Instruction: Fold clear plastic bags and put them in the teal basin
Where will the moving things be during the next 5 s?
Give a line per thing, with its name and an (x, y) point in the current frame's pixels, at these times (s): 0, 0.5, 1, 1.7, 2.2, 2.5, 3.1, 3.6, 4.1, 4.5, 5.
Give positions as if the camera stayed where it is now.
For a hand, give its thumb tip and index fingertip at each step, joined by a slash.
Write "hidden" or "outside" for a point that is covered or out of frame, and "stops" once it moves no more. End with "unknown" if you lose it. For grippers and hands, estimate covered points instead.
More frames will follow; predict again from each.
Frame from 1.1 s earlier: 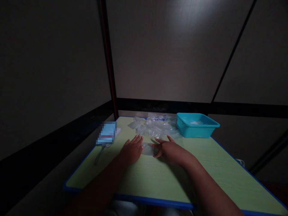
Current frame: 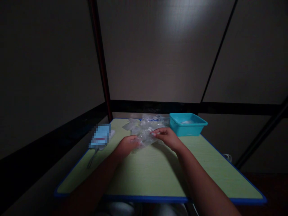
clear plastic bag: (145, 139) (143, 145) (150, 149) (150, 149) (149, 149) (148, 149) (145, 143) (144, 145) (143, 145) stops
left hand: (142, 142)/(142, 142) (137, 138)/(136, 138) (154, 159)/(153, 144) (150, 153)/(150, 144) unknown
right hand: (153, 135)/(151, 135) (152, 140)/(155, 144) (153, 146)/(154, 144) (155, 148)/(153, 142) (155, 148)/(153, 143) (154, 146)/(153, 140) (144, 139)/(146, 136) (149, 143)/(148, 139) (147, 146)/(147, 142) (150, 147)/(147, 142) (150, 147)/(147, 144)

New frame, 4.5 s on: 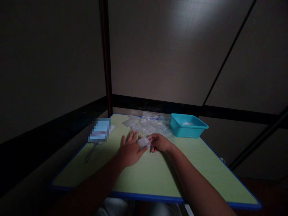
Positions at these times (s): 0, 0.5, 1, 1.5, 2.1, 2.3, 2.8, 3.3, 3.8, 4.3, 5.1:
left hand: (147, 148)/(144, 138) (133, 131)/(135, 131) (143, 145)/(140, 139) (142, 145)/(140, 143) (140, 143)/(139, 142) (139, 143)/(138, 141) (139, 141)/(139, 140) (136, 136)/(135, 135) (138, 138)/(139, 136) (136, 143)/(143, 140) (144, 140)/(145, 144)
right hand: (150, 146)/(147, 141) (150, 146)/(147, 142) (149, 144)/(147, 143) (149, 143)/(147, 141) (147, 139)/(144, 135) (143, 145)/(139, 135) (139, 154)/(138, 138) (143, 145)/(139, 135) (147, 144)/(143, 134) (145, 167)/(143, 154) (151, 139)/(152, 147)

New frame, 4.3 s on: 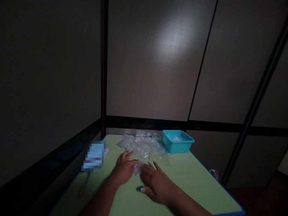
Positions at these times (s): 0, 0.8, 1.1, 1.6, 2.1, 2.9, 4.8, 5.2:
clear plastic bag: (138, 168) (142, 163) (143, 164) (164, 142) (179, 131) (181, 140) (176, 140) (176, 140)
left hand: (132, 166)/(139, 161) (140, 161)/(141, 165) (143, 163)/(142, 164) (149, 154)/(149, 155) (148, 159)/(149, 160) (148, 159)/(150, 164) (149, 161)/(150, 168) (149, 161)/(149, 168)
right hand: (143, 191)/(140, 177) (147, 160)/(148, 168) (146, 161)/(147, 160) (167, 138)/(169, 140) (183, 130)/(182, 130) (178, 136)/(178, 135) (174, 138)/(174, 137) (176, 141)/(175, 139)

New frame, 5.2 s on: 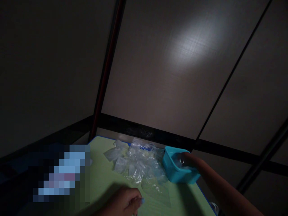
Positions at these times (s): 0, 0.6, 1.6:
left hand: (143, 198)/(141, 209) (143, 197)/(140, 210) (140, 190)/(136, 203)
right hand: (180, 163)/(178, 161) (185, 162)/(182, 164) (182, 144)/(179, 140)

